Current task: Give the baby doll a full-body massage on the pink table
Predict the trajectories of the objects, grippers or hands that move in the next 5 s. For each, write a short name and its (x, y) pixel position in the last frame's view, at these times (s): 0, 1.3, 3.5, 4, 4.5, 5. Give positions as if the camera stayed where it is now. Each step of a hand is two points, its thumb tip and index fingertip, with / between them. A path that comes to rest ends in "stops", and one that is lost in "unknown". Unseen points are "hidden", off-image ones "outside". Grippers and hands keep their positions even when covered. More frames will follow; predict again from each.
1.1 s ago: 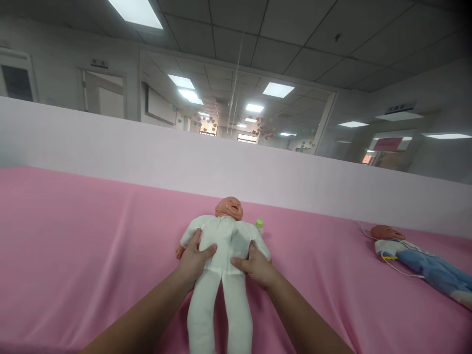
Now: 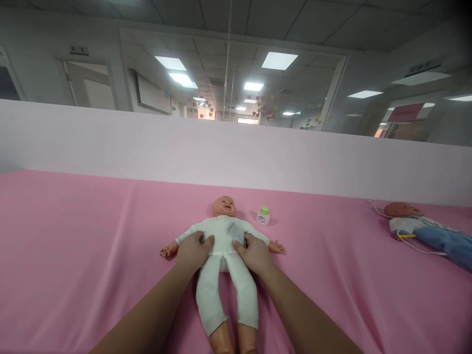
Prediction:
left hand: (212, 238)/(207, 245) (217, 201)/(217, 198) (221, 204)/(219, 200) stops
right hand: (234, 243)/(238, 242) (229, 202)/(229, 198) unknown

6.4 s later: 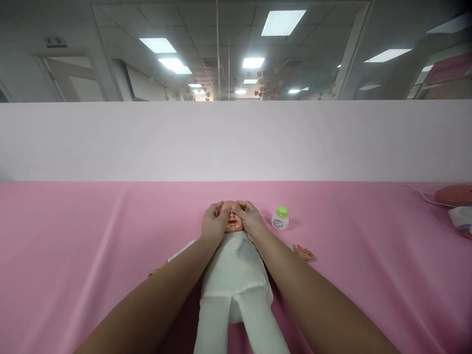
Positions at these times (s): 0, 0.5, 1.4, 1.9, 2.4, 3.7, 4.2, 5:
left hand: (228, 208)/(224, 203) (218, 211)/(220, 204) (221, 211)/(222, 204) (226, 213)/(223, 206) (222, 210)/(223, 205) (222, 213)/(221, 205) (226, 209)/(225, 204) (228, 210)/(223, 205)

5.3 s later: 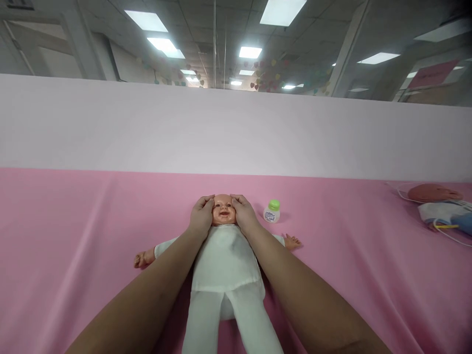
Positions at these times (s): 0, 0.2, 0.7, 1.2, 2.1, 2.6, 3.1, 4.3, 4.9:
left hand: (215, 200)/(215, 198) (213, 202)/(213, 199) (223, 203)/(216, 196) (213, 203)/(213, 197) (213, 203)/(213, 196) (220, 202)/(214, 197) (216, 201)/(214, 197) (210, 203)/(211, 199) (222, 220)/(215, 201)
right hand: (231, 200)/(229, 197) (232, 203)/(230, 196) (225, 203)/(227, 196) (231, 202)/(229, 195) (230, 203)/(229, 195) (225, 204)/(228, 196) (230, 201)/(228, 195) (228, 203)/(228, 196) (223, 221)/(231, 196)

